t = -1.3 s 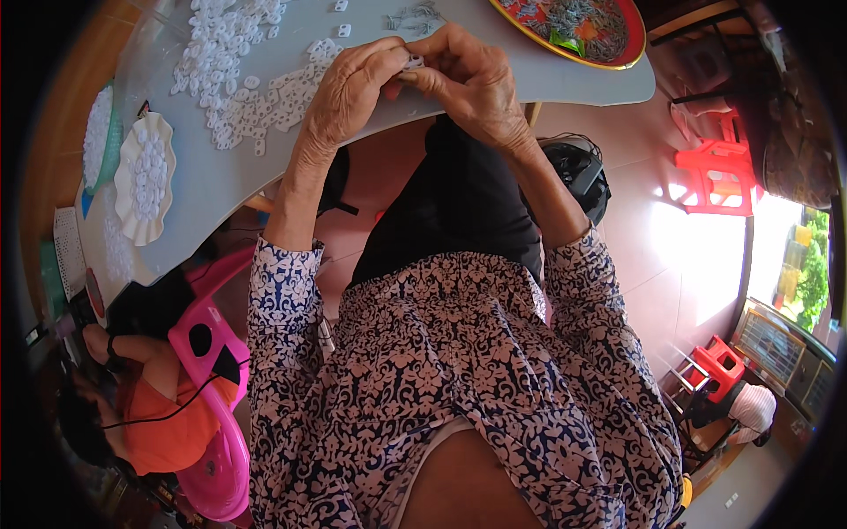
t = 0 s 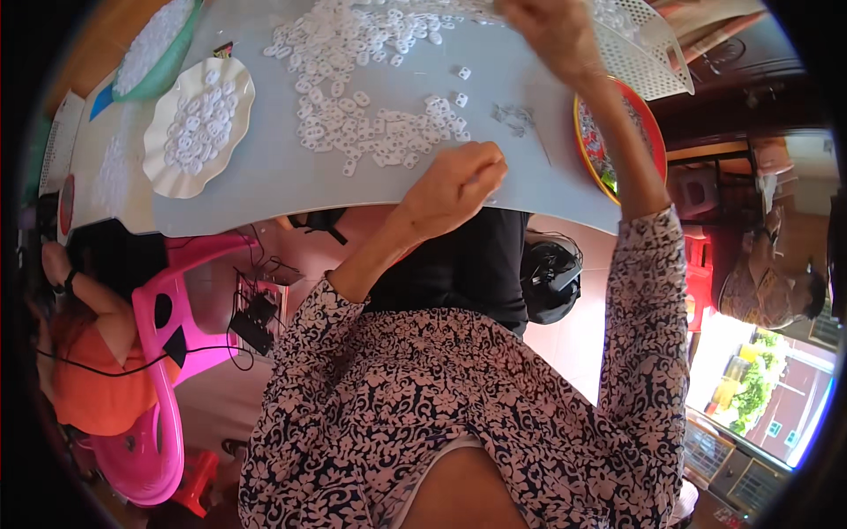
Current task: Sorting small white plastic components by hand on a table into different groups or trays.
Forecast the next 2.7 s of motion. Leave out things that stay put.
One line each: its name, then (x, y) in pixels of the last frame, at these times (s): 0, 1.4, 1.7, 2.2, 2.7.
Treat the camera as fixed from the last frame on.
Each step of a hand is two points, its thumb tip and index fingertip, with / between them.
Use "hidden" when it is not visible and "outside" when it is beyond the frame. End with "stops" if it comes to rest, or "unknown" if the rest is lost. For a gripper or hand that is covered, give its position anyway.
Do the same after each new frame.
small white plastic component: (396, 61) (431, 76) (471, 84) (495, 118) (492, 142)
left hand: (506, 169)/(495, 175) (533, 196)/(526, 193) (491, 134)/(492, 142) (489, 121)/(486, 120) (494, 143)/(491, 152)
right hand: (522, 12)/(522, 7) (447, 78)/(439, 74) (475, 80)/(466, 71) (507, 123)/(499, 112) (526, 119)/(522, 118)

